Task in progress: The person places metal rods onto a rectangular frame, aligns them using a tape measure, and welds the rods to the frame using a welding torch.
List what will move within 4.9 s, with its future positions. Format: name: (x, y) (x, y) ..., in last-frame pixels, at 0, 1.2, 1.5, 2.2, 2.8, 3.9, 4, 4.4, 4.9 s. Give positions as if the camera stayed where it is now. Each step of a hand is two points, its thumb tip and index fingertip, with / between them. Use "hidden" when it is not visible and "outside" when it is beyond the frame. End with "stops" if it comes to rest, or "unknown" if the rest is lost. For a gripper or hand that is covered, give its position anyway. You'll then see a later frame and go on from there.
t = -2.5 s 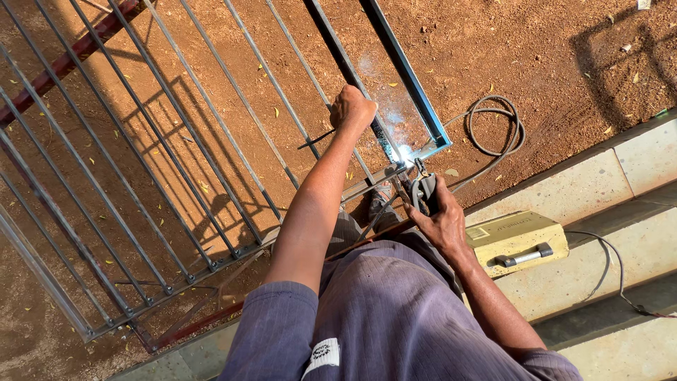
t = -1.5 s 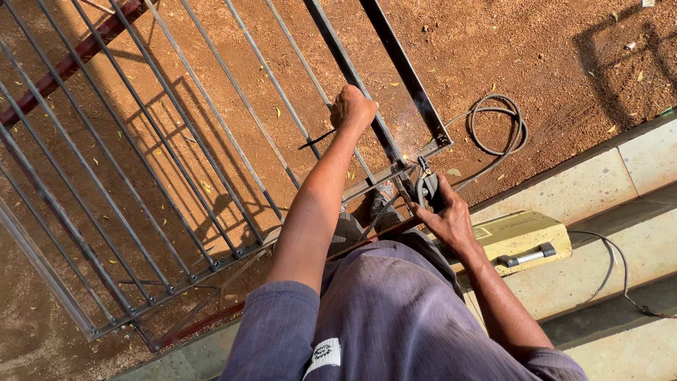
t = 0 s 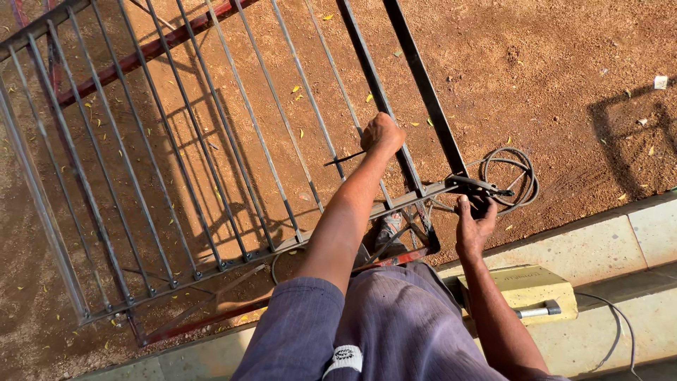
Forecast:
black welding electrode holder: (476, 197) (476, 175) (476, 175) (476, 175) (476, 175) (476, 175) (477, 179) (487, 194) (427, 219)
tape measure with black strap: (366, 138) (304, 202) (306, 197) (309, 196) (309, 194) (313, 158) (326, 151) (336, 150) (332, 146)
thin steel rod: (346, 97) (346, 97) (350, 103) (359, 112) (361, 112) (357, 107) (357, 107) (350, 97) (352, 109)
left hand: (394, 133)/(388, 129) (320, 199)/(311, 198) (315, 194)/(310, 195) (319, 192)/(313, 192) (319, 192)/(313, 192) (348, 148)/(342, 149) (359, 141)/(356, 145) stops
right hand: (464, 198)/(480, 193) (416, 159)/(419, 162) (399, 181)/(407, 177) (390, 187)/(397, 188) (391, 189)/(397, 191) (468, 182)/(477, 177) (466, 184)/(477, 176) (491, 200)/(491, 187) (413, 237)/(445, 215)

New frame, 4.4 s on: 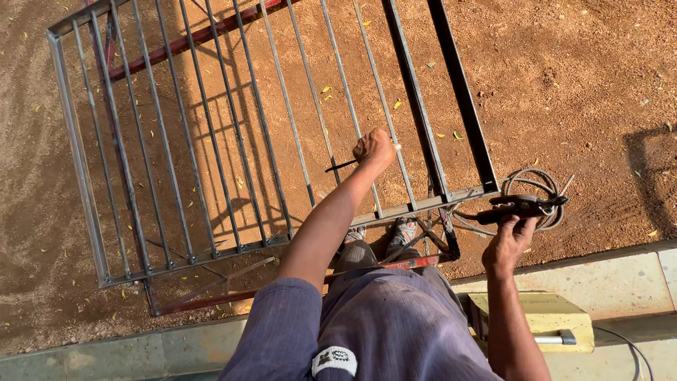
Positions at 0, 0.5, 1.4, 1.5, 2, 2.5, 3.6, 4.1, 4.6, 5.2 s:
black welding electrode holder: (518, 207) (452, 226) (436, 218) (436, 218) (436, 219) (438, 219) (524, 198) (502, 202) (495, 197) (487, 195)
tape measure with black strap: (362, 151) (358, 146) (358, 144) (358, 144) (358, 144) (358, 144) (359, 146) (359, 146) (356, 147) (382, 207)
thin steel rod: (383, 101) (384, 113) (390, 125) stops
left hand: (388, 145)/(384, 145) (387, 144)/(383, 145) (384, 141)/(383, 140) (383, 140)/(383, 139) (384, 142)/(382, 140) (388, 144)/(383, 140) (387, 147)/(384, 143) (391, 148)/(383, 144) (385, 149)/(380, 146) (389, 214)/(390, 179)
right hand: (517, 216)/(517, 204) (432, 245)/(466, 227) (417, 243)/(449, 219) (417, 244)/(449, 221) (416, 244)/(448, 221) (418, 245)/(450, 220) (493, 206)/(504, 201) (478, 206)/(486, 207) (472, 204)/(479, 201) (402, 210)/(398, 204)

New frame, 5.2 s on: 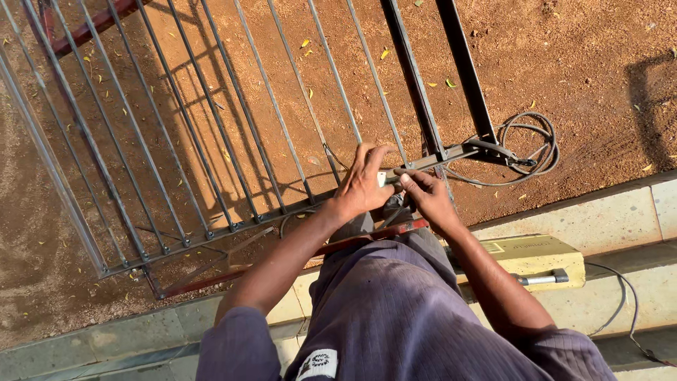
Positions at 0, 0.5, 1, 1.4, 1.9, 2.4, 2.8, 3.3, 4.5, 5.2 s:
tape measure with black strap: (381, 179) (300, 195) (306, 174) (310, 172) (311, 170) (311, 174) (311, 172) (311, 170) (311, 171) (302, 169)
thin steel rod: (341, 87) (341, 87) (355, 95) (358, 99) (359, 97) (350, 88) (349, 86) (358, 98) (353, 92) (349, 84)
left hand: (389, 186)/(387, 149) (315, 192)/(308, 190) (315, 173)/(311, 171) (321, 170)/(315, 168) (322, 171)/(316, 168) (322, 173)/(316, 171) (320, 173)/(316, 171) (322, 170)/(315, 168) (323, 171)/(316, 170) (315, 166)/(309, 162)
right hand: (402, 181)/(398, 174) (393, 156)/(399, 159) (373, 179)/(384, 172) (379, 177)/(386, 175) stops

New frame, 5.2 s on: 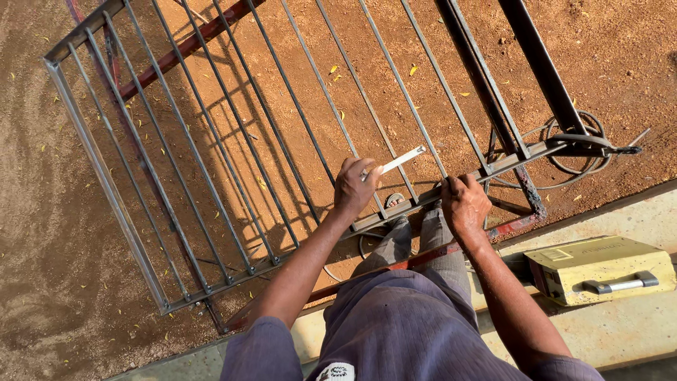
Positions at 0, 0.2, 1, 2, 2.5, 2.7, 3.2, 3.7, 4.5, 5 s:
black welding electrode holder: (585, 146) (585, 146) (585, 146) (614, 142) (517, 196) (491, 197) (486, 194) (488, 193) (493, 189) (654, 136)
tape measure with black strap: (365, 176) (370, 155) (380, 112) (380, 107) stops
thin steel rod: (403, 88) (408, 92) (423, 85) (445, 91) (442, 92) (440, 91) (439, 94) (440, 94) (440, 94) (432, 93)
left hand: (379, 171)/(372, 168) (391, 148)/(381, 151) (412, 106)/(407, 107) (418, 102)/(406, 106) (417, 98)/(406, 100) stops
right hand: (445, 180)/(450, 176) (446, 180)/(452, 176) (447, 180)/(454, 176) (577, 134)/(620, 150) (491, 219)/(523, 182) (468, 224)/(499, 184) (463, 220)/(494, 181) (464, 220)/(493, 182) (468, 222)/(495, 182) (592, 152)/(636, 143)

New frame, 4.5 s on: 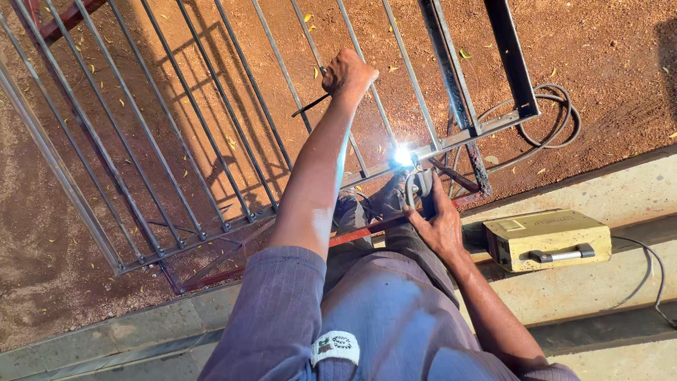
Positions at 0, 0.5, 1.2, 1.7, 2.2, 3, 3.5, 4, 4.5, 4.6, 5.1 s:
black welding electrode holder: (421, 185) (574, 147) (539, 128) (539, 140) stops
tape measure with black strap: (328, 76) (329, 76) (324, 74) (327, 76) (359, 186) (296, 166) (305, 160) stops
thin steel rod: (318, 64) (318, 64) (318, 64) (318, 64) (318, 64) (332, 72) (344, 75) stops
left hand: (372, 73)/(360, 72) (373, 73)/(359, 73) (368, 71)/(355, 74) (373, 69)/(358, 73) (368, 195)/(366, 153) (303, 165)/(297, 163) (312, 158)/(310, 155) (316, 157)/(312, 152) (317, 162)/(314, 159) (318, 163)/(314, 159) (313, 159)/(310, 155)
right hand: (407, 210)/(438, 171) (534, 147)/(577, 142) (513, 125)/(541, 120) (510, 154)/(526, 144) (362, 187)/(363, 185) (369, 171)/(380, 164) (376, 166)/(382, 164) stops

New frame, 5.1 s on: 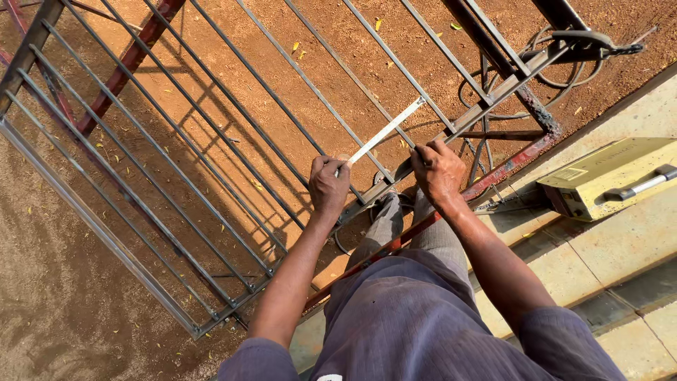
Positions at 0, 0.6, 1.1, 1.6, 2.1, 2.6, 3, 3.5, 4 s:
tape measure with black strap: (338, 171) (338, 171) (338, 170) (339, 171) (335, 171) (315, 103) stops
left hand: (345, 167)/(341, 164) (347, 167)/(342, 166) (347, 166)/(341, 165) (347, 167)/(341, 166) (347, 163)/(339, 161) (354, 86)/(340, 96) (352, 80)/(341, 86) (356, 81)/(340, 87) (351, 80)/(335, 86)
right hand: (413, 150)/(418, 149) (415, 151)/(418, 147) (414, 151)/(418, 147) (414, 152)/(419, 147) (413, 152)/(417, 149) (413, 155)/(417, 152) (412, 154)/(416, 149) (569, 101)/(589, 91) (587, 42)/(593, 37)

